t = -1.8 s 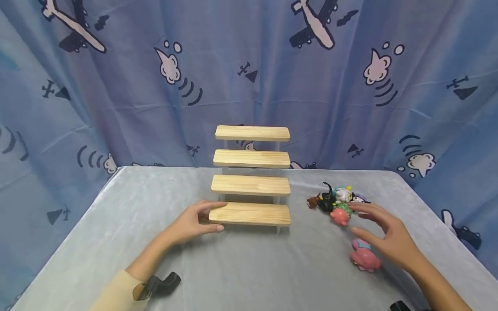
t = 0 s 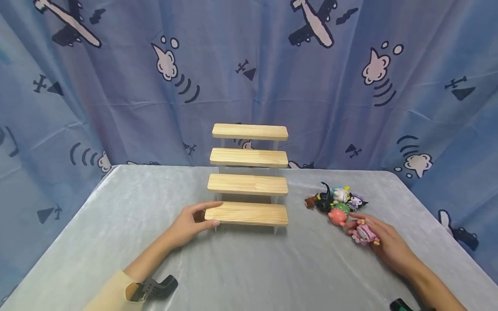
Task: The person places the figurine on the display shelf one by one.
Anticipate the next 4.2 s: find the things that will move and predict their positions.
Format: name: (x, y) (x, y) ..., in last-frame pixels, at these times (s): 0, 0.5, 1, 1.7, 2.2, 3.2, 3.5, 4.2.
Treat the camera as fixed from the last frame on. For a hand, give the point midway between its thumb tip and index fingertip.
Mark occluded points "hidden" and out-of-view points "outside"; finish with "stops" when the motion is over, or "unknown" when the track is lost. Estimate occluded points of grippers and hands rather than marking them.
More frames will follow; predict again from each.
pink My Melody figurine: (363, 233) (374, 229) (366, 226) (368, 225) (355, 216) (310, 190) (288, 181) (261, 185)
right hand: (363, 217) (380, 210) (370, 219) (368, 218) (354, 214) (307, 187) (286, 179) (261, 183)

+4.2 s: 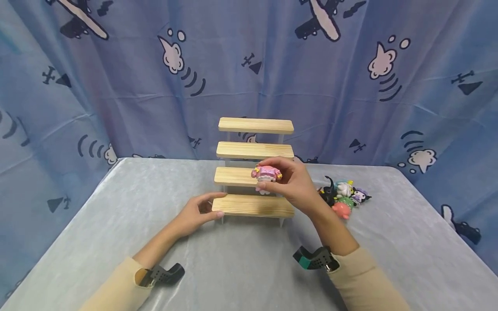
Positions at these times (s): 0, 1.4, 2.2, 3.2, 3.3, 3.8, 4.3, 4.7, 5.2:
pink My Melody figurine: (266, 178) (241, 197) stops
right hand: (267, 176) (242, 197) (241, 197) (295, 171) (304, 171) (335, 178) (349, 188) (351, 193) (348, 200)

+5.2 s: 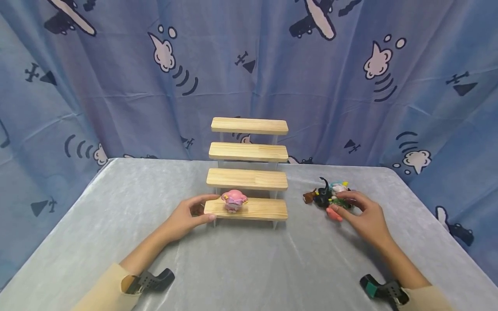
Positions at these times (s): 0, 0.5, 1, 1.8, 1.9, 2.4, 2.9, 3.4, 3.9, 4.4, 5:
Pikachu figurine in pink hood and green outfit: (336, 211) (336, 211) (337, 212) (340, 208) (339, 207) (338, 209) (337, 210) (339, 208) (338, 206) (339, 207) (329, 195)
right hand: (342, 202) (338, 209) (337, 210) (345, 201) (345, 201) (344, 199) (344, 201) (337, 207) (337, 205) (337, 205) (329, 194)

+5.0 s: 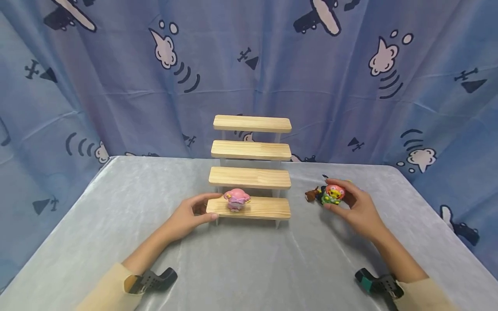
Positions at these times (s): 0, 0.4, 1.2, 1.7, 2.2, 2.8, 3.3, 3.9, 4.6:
Pikachu figurine in pink hood and green outfit: (333, 194) (318, 184) (285, 179) (277, 187) (269, 195) (264, 201) stops
right hand: (333, 193) (318, 182) (286, 180) (277, 188) (269, 197) (264, 202) (261, 202) (264, 199) (280, 192)

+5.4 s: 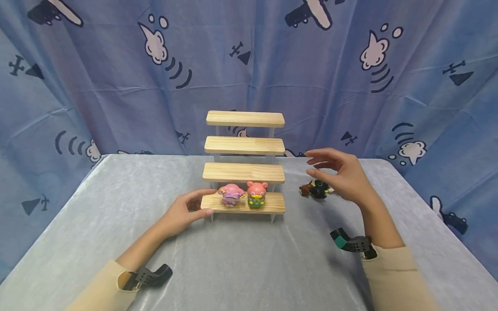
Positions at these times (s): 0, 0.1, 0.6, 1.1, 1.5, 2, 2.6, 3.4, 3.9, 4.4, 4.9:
Pikachu figurine in black costume: (318, 188) (318, 188) (318, 188) (318, 188) (319, 186) (320, 185) (319, 182) (314, 183) (315, 182) (325, 173) (323, 168)
right hand: (315, 163) (319, 163) (324, 171) (325, 181) (322, 183) (322, 188) (322, 177) (312, 182) (315, 180) (327, 168) (327, 163)

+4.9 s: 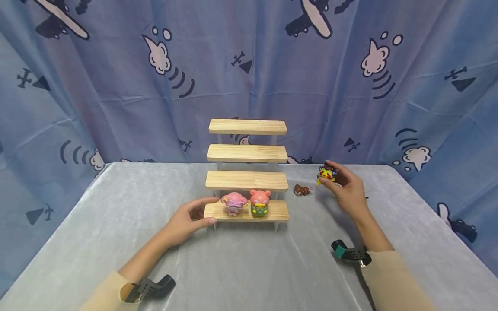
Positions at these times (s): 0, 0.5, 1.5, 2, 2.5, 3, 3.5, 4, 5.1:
Pikachu figurine in black costume: (327, 175) (317, 169) (286, 145) (256, 145) (240, 157) (235, 166) (235, 169) stops
right hand: (331, 169) (321, 164) (289, 142) (259, 144) (244, 157) (238, 166) (238, 170) stops

